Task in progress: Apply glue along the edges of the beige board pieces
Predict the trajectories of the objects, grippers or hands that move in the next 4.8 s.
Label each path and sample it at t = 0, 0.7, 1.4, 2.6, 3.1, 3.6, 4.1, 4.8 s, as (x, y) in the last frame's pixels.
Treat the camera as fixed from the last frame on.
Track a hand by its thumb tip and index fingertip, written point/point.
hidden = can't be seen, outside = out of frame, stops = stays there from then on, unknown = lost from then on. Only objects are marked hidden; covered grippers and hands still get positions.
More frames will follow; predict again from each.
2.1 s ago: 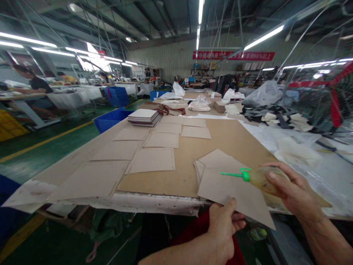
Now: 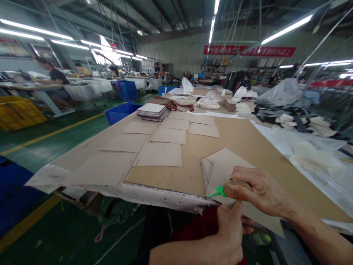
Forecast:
glue bottle with green nozzle: (235, 191) (236, 158) (235, 158) (256, 160) (289, 171) (254, 161) (294, 175) (299, 180)
right hand: (231, 183)/(237, 192) (235, 152)/(240, 158) (231, 153)/(235, 158) (251, 153)/(258, 157) (285, 164)/(289, 168) (251, 155)/(256, 159) (289, 168)/(298, 174) (297, 176)/(304, 181)

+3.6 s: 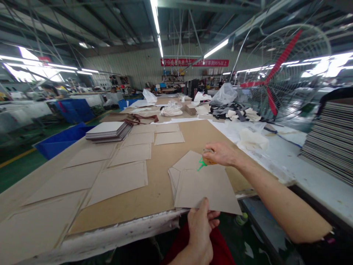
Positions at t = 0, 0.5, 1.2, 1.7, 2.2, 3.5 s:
glue bottle with green nozzle: (209, 158) (237, 161) (241, 164) (258, 190) (260, 188) (270, 200)
right hand: (206, 154)/(211, 156) (233, 157)/(239, 159) (238, 161)/(244, 163) (252, 183)/(258, 188) (253, 181)/(259, 186) (269, 200)/(270, 204)

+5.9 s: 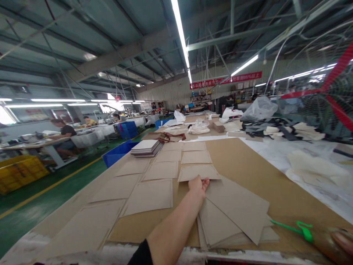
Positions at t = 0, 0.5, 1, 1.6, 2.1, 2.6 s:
glue bottle with green nozzle: hidden hidden (333, 244) outside stops
beige board piece: (237, 204) (237, 204) (237, 204) (259, 224) (255, 225) (242, 232)
left hand: (199, 173)/(200, 174) (203, 177)/(205, 181) (214, 198)/(210, 190) (250, 234)/(232, 198) (266, 263)/(266, 252) unknown

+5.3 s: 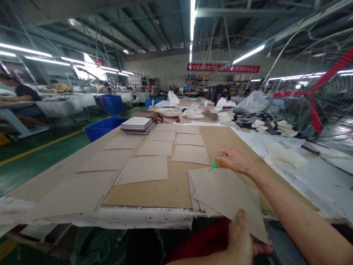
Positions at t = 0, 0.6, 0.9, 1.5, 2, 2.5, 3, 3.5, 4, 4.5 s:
glue bottle with green nozzle: (222, 162) (225, 163) (254, 171) (269, 177) (289, 195) (317, 209) (305, 220) (303, 215) (318, 245) (319, 248)
left hand: (240, 209)/(254, 219) (239, 211)/(254, 219) (240, 211)/(256, 221) (243, 211)/(255, 220) (238, 206)/(246, 211) (241, 206)/(245, 210) (241, 206)/(246, 208) stops
right hand: (218, 156)/(222, 160) (220, 159)/(226, 161) (246, 164)/(253, 167) (263, 171)/(266, 173) (281, 191)/(286, 195) (307, 200)/(310, 205) (295, 208)/(298, 214) (296, 209)/(299, 214) (312, 238)/(311, 243) (312, 241)/(309, 244)

